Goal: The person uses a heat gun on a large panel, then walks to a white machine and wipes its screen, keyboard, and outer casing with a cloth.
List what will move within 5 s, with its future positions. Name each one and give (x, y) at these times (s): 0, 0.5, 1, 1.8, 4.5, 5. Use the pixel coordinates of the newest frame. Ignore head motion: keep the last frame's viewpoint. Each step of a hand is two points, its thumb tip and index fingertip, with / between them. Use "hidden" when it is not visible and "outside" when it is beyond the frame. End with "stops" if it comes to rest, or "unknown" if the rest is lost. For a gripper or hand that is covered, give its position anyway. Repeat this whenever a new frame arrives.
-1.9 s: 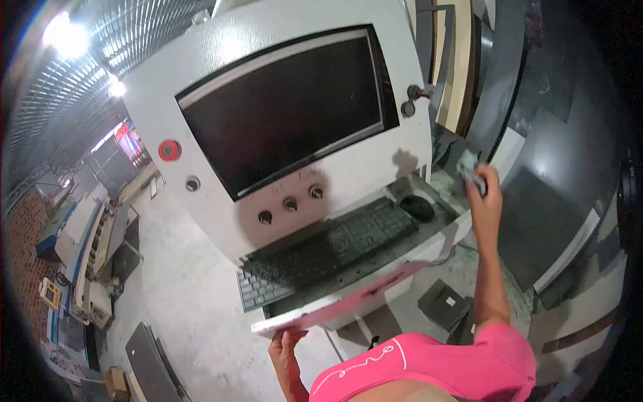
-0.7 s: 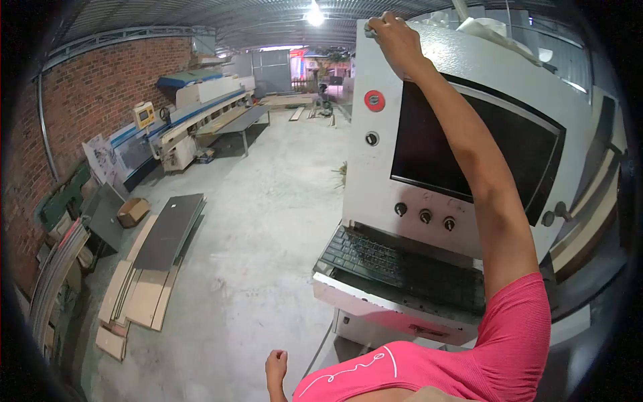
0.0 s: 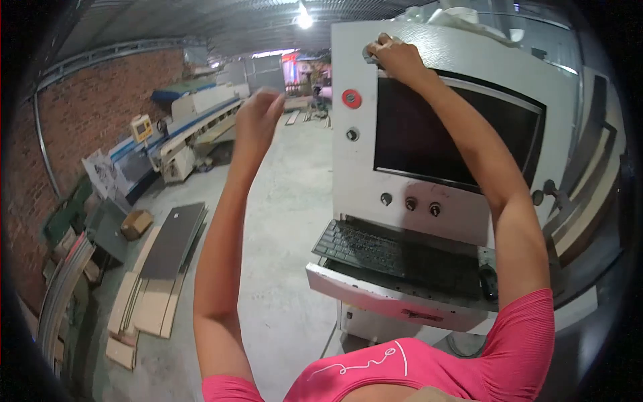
small blue-grey cloth: (372, 53) (559, 85) (465, 39) (553, 154) hidden hidden
left hand: (283, 99)/(279, 100) (408, 47)/(392, 29) (445, 50)/(421, 23) unknown
right hand: (380, 54)/(373, 49) (560, 92)/(562, 82) (469, 50)/(463, 39) (558, 161)/(555, 155) unknown

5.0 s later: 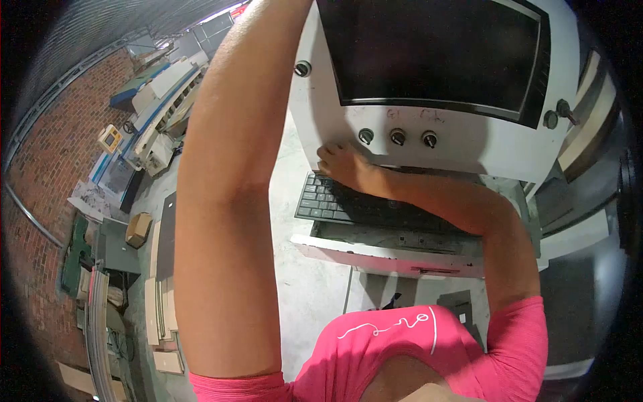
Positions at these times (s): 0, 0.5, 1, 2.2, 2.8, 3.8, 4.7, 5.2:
small blue-grey cloth: hidden hidden (542, 171) outside (561, 50) outside (309, 91) (313, 152)

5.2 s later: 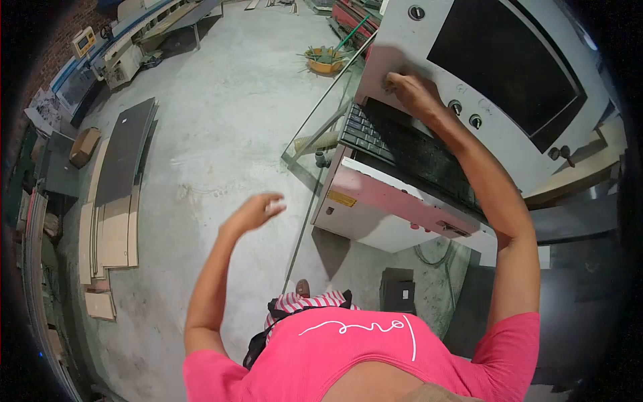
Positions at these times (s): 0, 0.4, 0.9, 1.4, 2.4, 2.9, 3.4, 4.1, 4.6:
small blue-grey cloth: (388, 84) (368, 104) (382, 261) (351, 348) (196, 153) (242, 111) outside (360, 39) outside
left hand: (282, 210)/(279, 200) (241, 319)/(239, 323) (214, 286)/(214, 287) (183, 303)/(182, 303) (189, 161)/(195, 141) (240, 114)/(247, 107) outside (357, 44)/(357, 35) outside
right hand: (400, 82)/(392, 78) (380, 107)/(374, 104) (386, 276)/(385, 263) (356, 345)/(360, 340) (199, 155)/(206, 153) (241, 111)/(250, 111) (326, 49)/(337, 27) (345, 54)/(360, 45) (349, 33)/(361, 21)

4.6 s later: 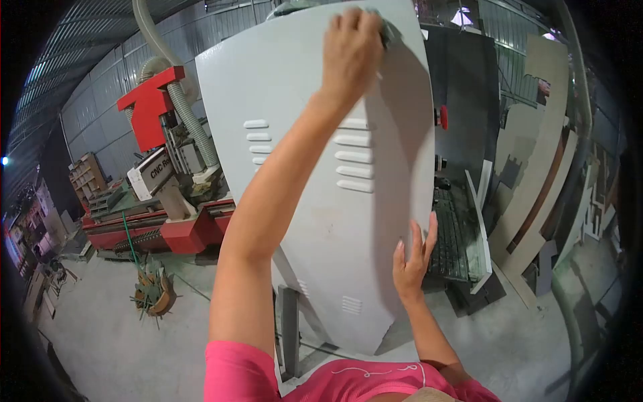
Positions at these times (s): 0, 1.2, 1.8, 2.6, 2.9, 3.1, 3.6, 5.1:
small blue-grey cloth: (380, 28) hidden (282, 55) (253, 28) (285, 108) (257, 74) (250, 106) (231, 194)
left hand: (376, 41)/(379, 30) (305, 31)/(303, 24) (284, 67)/(280, 52) (253, 39)/(248, 26) (281, 114)/(279, 100) (259, 85)/(256, 72) (247, 110)/(244, 99) (231, 194)/(224, 190)
right hand: (404, 243)/(415, 221) (397, 236)/(392, 227) (397, 236)/(391, 227) (394, 238)/(387, 228) (393, 238)/(386, 229) (393, 239)/(386, 228) (394, 240)/(383, 229) (391, 238)/(380, 230)

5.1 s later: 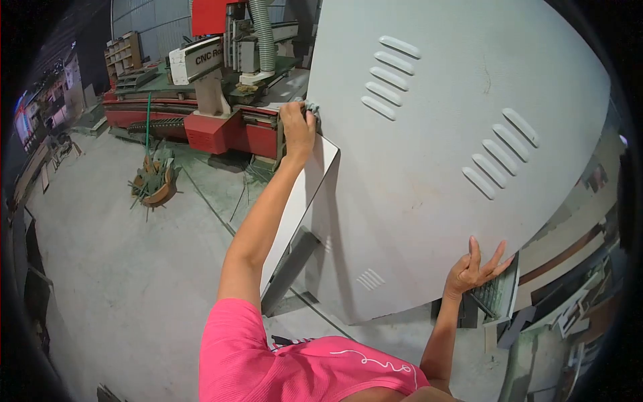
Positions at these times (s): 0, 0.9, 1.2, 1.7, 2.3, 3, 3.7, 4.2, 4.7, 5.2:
small blue-grey cloth: (311, 111) (394, 167) (475, 43) (414, 222) (527, 86) (528, 151) (520, 205) (444, 248) (443, 247) (460, 253)
left hand: (310, 111)/(305, 102) (390, 168)/(390, 154) (460, 45)/(465, 31) (407, 225)/(413, 216) (516, 77)/(519, 67) (547, 46)/(548, 42) (508, 220)/(513, 213) (434, 248)/(444, 240) (435, 250)/(440, 241) (451, 258)/(457, 247)
right hand: (477, 253)/(472, 239) (476, 254)/(471, 239) (477, 254)/(473, 239) (479, 252)/(473, 240) (478, 252)/(474, 240) (479, 252)/(474, 241) (478, 253)/(475, 251) (465, 263)/(461, 255) (402, 304)/(401, 291) (395, 333)/(389, 326)

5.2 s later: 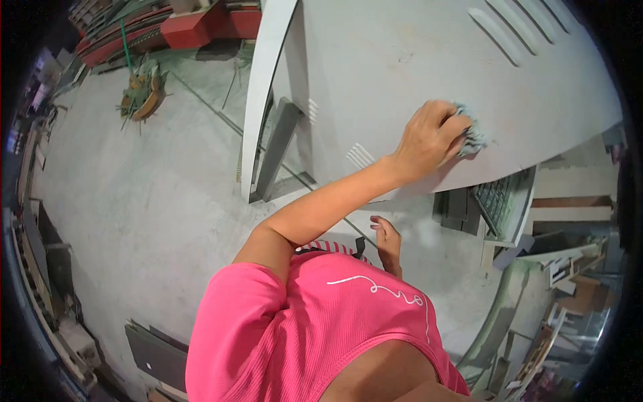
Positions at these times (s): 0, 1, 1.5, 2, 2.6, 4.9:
small blue-grey cloth: (467, 133) (315, 215) (485, 112) hidden hidden hidden
left hand: (454, 138)/(464, 123) (315, 223)/(318, 210) (259, 131)/(267, 100) unknown
right hand: (382, 227)/(376, 217) (320, 217)/(319, 209) (459, 130)/(481, 115) unknown

